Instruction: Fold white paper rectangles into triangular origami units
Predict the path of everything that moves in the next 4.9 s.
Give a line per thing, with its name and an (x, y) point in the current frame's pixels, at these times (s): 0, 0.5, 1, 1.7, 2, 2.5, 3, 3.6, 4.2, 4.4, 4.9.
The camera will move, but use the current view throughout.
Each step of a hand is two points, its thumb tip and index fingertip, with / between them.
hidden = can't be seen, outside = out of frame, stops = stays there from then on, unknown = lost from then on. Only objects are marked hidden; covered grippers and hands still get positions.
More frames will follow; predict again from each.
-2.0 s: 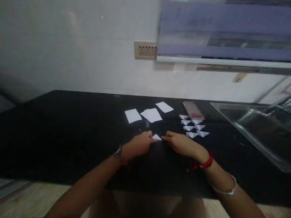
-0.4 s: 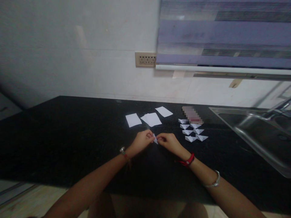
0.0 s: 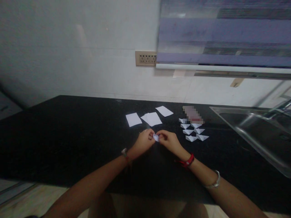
left hand: (153, 139)/(155, 137) (155, 138)/(155, 135) (156, 136)/(155, 133) (156, 137)/(155, 134) (156, 136)/(154, 135) (157, 138)/(155, 132) (156, 134)/(156, 135) (155, 134)/(154, 135) (155, 134)/(154, 136) (155, 134)/(154, 137) (156, 137)/(156, 138)
right hand: (161, 139)/(156, 136) (160, 137)/(158, 135) (161, 134)/(158, 133) (161, 135)/(158, 134) (158, 136)/(158, 136) (158, 137)/(160, 131) (157, 139)/(156, 139) (157, 138)/(159, 141) (157, 139)/(161, 143) (157, 139)/(158, 139) (158, 137)/(157, 139)

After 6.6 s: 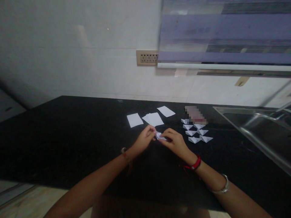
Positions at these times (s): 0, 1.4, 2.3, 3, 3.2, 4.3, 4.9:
left hand: (157, 132)/(156, 132) (158, 134)/(158, 135) (158, 133)/(158, 134) (159, 135)/(159, 137) (159, 136)/(159, 137) (159, 136)/(159, 137) (156, 131)/(155, 132)

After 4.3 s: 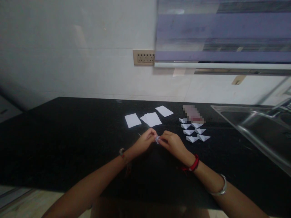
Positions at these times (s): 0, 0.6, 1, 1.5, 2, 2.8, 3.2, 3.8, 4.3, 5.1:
small folded white origami unit: (157, 139) (156, 137) (155, 144) (154, 141) (155, 140) (165, 129) (218, 130) (207, 125) stops
left hand: (157, 136)/(157, 137) (154, 131)/(153, 133) (155, 137)/(155, 137) (157, 148)/(150, 143) (150, 141)/(150, 140) (152, 138)/(152, 138) (152, 138)/(152, 138) (158, 141)/(159, 141) (170, 144)/(170, 145) (195, 138)/(194, 136)
right hand: (159, 140)/(159, 142) (160, 136)/(159, 136) (158, 144)/(154, 143) (162, 138)/(156, 133) (162, 141)/(158, 138) (172, 129)/(170, 128) (228, 132)/(224, 131) (215, 126)/(212, 126) (212, 127)/(209, 127) (215, 126)/(213, 120)

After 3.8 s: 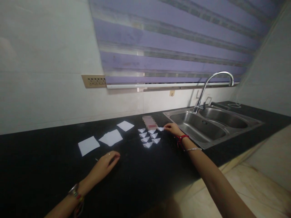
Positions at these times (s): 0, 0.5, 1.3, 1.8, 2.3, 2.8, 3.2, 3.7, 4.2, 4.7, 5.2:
white paper rectangle: (89, 145) (89, 145) (89, 145) (89, 145) (92, 147) (100, 164) (103, 163) (104, 149) (110, 155) (109, 152) (103, 147)
left hand: (118, 158)/(119, 158) (130, 157)/(131, 158) (148, 144)/(148, 142) (106, 150)/(107, 147) (89, 152)/(92, 149) (92, 172)/(99, 164) (89, 171)/(94, 162) (96, 155)/(95, 154) (104, 160)/(105, 158) (103, 158)/(102, 158) (99, 155)/(98, 156)
right hand: (165, 129)/(164, 129) (164, 130)/(162, 130) (165, 128)/(163, 124) (125, 138)/(124, 136) (113, 145)/(114, 144) (106, 157)/(104, 150) (106, 160)/(103, 154) (115, 148)/(115, 136) (116, 153)/(116, 143) (114, 155)/(117, 156) (113, 167)/(113, 166)

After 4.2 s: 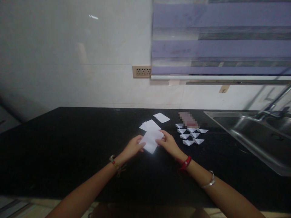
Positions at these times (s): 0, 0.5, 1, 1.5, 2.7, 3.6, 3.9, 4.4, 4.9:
white paper rectangle: (151, 140) (151, 137) (146, 132) (152, 139) (151, 145) stops
left hand: (147, 143)/(146, 142) (146, 141)/(145, 141) (143, 137)/(141, 138) (146, 145)/(146, 138) (144, 147)/(143, 145) (145, 145)/(149, 140) (146, 146)/(150, 141) (148, 148)/(150, 140) (148, 149)/(150, 143)
right hand: (157, 140)/(157, 132) (155, 142)/(157, 143) (156, 152)/(154, 151) (158, 141)/(157, 141) (159, 145)/(152, 143) (159, 145)/(153, 143) (159, 145)/(152, 143) (157, 145)/(153, 143) (159, 145)/(152, 146)

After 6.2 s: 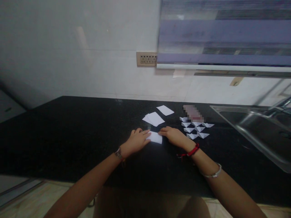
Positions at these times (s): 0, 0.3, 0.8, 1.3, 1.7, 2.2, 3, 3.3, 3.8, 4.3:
left hand: (150, 140)/(152, 135) (149, 140)/(152, 135) (151, 140)/(152, 137) (149, 136)/(149, 136) (150, 136)/(150, 137) (151, 140)/(153, 141) (148, 139)/(152, 142) (147, 139)/(152, 141) (148, 140)/(154, 137) (150, 140)/(154, 137)
right hand: (164, 135)/(158, 136) (171, 135)/(166, 137) (162, 136)/(161, 134) (161, 135)/(159, 132) (161, 134)/(159, 131) (163, 135)/(159, 130) (162, 137)/(160, 133) (162, 139)/(158, 138) (161, 140)/(157, 142) (160, 141)/(157, 143)

